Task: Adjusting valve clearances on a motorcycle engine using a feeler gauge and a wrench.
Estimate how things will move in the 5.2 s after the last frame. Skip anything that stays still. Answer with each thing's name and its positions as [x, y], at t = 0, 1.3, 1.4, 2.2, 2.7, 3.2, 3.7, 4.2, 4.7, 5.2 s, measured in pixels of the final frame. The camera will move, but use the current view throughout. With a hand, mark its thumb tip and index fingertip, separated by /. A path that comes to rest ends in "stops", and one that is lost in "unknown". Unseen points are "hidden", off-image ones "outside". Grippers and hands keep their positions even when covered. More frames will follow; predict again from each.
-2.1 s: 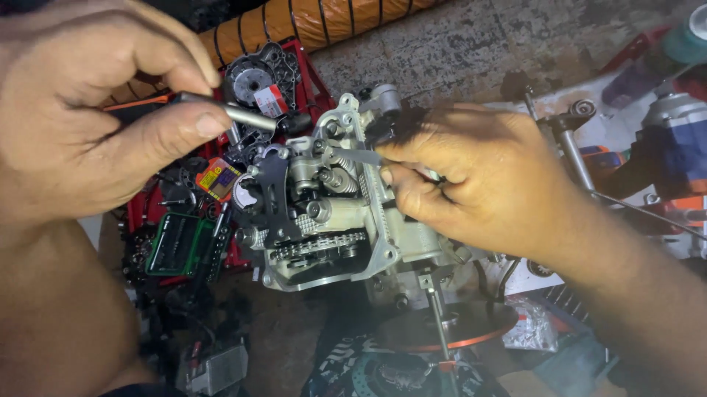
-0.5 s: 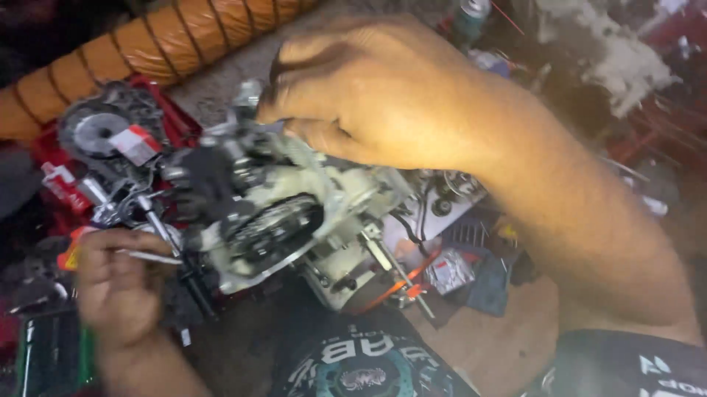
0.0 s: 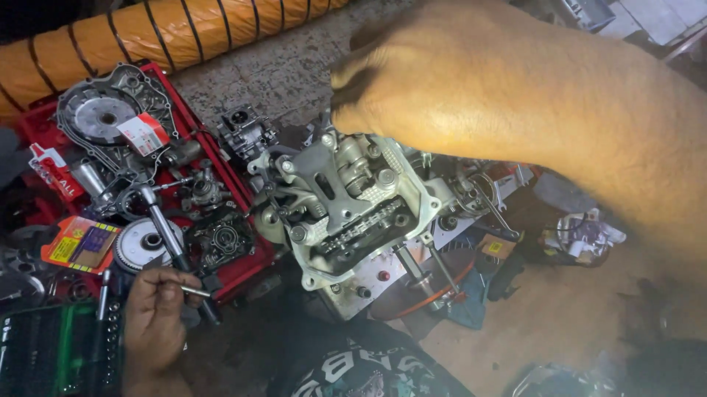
silver ring wrench: hidden hidden hidden [444, 97] [407, 95] [402, 77] [406, 81] [407, 82] [390, 78] [374, 75]
L-shaped steel valve adjusting key: [192, 291] hidden hidden [360, 100] [354, 109] [352, 103] [358, 107] [361, 112] [359, 113] [367, 114]
right hand: [400, 104]/[385, 120] [505, 212]/[504, 209] [510, 213]/[511, 206] [499, 105]/[491, 90] [466, 94]/[428, 69] [463, 74]/[421, 47] [470, 69]/[417, 47] [474, 66]/[417, 47] [456, 58]/[405, 45] [476, 44]/[395, 16]

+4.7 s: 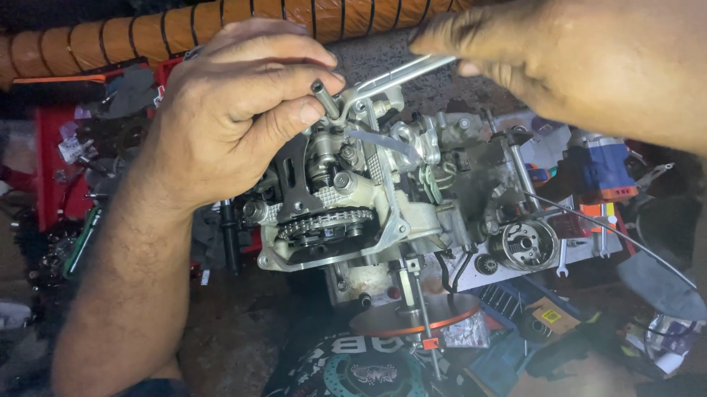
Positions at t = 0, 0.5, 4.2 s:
silver ring wrench: [398, 76] [390, 71] outside
L-shaped steel valve adjusting key: [325, 99] [333, 102] [263, 7]
left hand: [322, 103]/[338, 83] [330, 103]/[344, 82] [304, 17]/[310, 8]
right hand: [478, 68]/[421, 43] [515, 57]/[425, 12] unknown

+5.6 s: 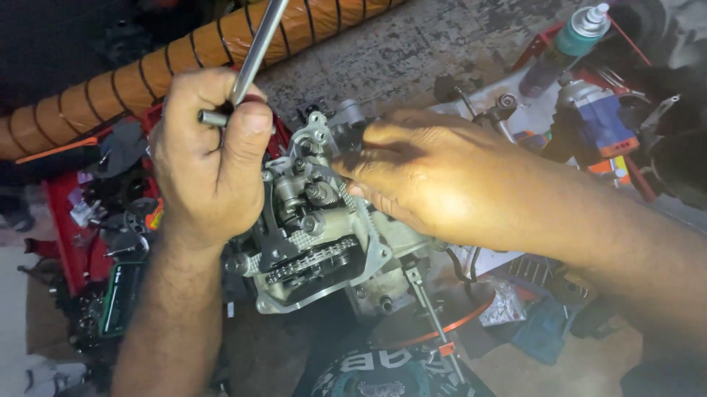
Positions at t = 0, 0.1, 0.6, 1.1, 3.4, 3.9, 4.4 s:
thin feeler gauge blade: [329, 174] [325, 170] [304, 154] [314, 155] hidden hidden hidden
L-shaped steel valve adjusting key: [219, 119] [213, 119] [212, 117] [217, 115] hidden hidden [232, 170]
right hand: [361, 192]/[332, 163] [365, 191]/[334, 164] [341, 179]/[323, 155] [337, 184]/[330, 159] unknown

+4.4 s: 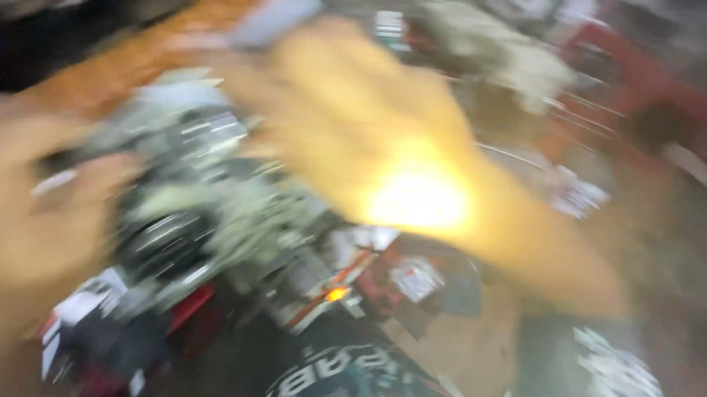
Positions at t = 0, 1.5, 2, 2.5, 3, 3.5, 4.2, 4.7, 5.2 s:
thin feeler gauge blade: [274, 22] hidden hidden [240, 141] [171, 166] [160, 166] [163, 171] [166, 165] [169, 168]
L-shaped steel valve adjusting key: [57, 180] hidden hidden [76, 165] [83, 159] [100, 167] [106, 164] [96, 158] [120, 147]
right hand: [246, 127]/[226, 68] [432, 200]/[436, 201] [425, 183]/[443, 183] [273, 145]/[277, 139] [186, 164]/[198, 153] [178, 157]/[200, 150] [182, 168]/[165, 159] [186, 160]/[202, 158] [184, 164]/[205, 159]

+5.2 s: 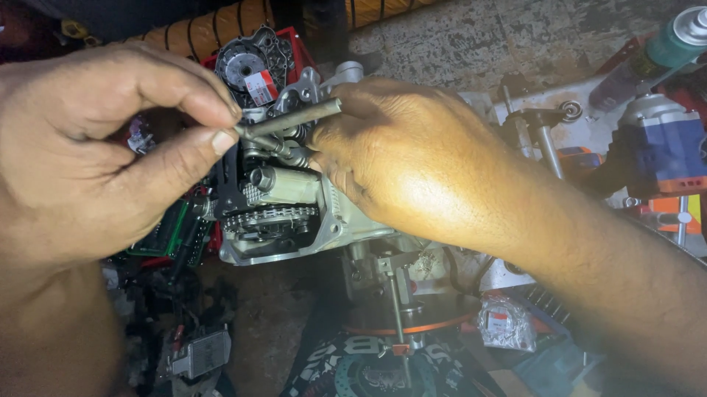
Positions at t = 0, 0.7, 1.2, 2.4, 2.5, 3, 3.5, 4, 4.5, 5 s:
thin feeler gauge blade: [306, 156] [301, 147] [297, 151] [295, 148] [288, 146] hidden hidden hidden hidden hidden
L-shaped steel valve adjusting key: [265, 129] [278, 112] [236, 125] [238, 100] [247, 101] [213, 110] [252, 87] [272, 133] hidden hidden
left hand: [244, 119]/[227, 109] [255, 110]/[235, 94] [212, 121]/[245, 108] [216, 91]/[210, 73] [235, 101]/[220, 81] [253, 142]/[211, 98] [234, 99]/[228, 89] [253, 122]/[253, 124] [244, 119]/[228, 140] [241, 107]/[215, 136]
right hand: [321, 158]/[344, 159] [316, 155]/[318, 137] [309, 158]/[315, 146] [304, 155]/[305, 136] [294, 154]/[295, 130] [251, 153]/[265, 142] [267, 142]/[271, 132] [295, 147]/[276, 119] [309, 138]/[279, 135] [325, 132]/[257, 114]

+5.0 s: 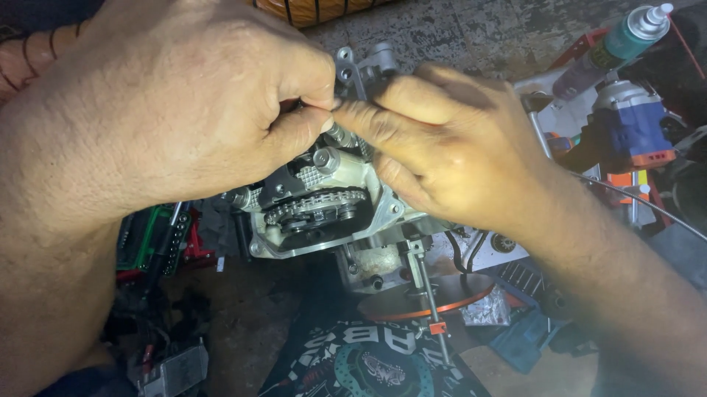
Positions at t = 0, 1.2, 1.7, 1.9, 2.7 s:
left hand: [307, 94]/[278, 126] [317, 91]/[285, 121] [320, 91]/[269, 116] [321, 91]/[273, 115] [322, 103]/[283, 113]

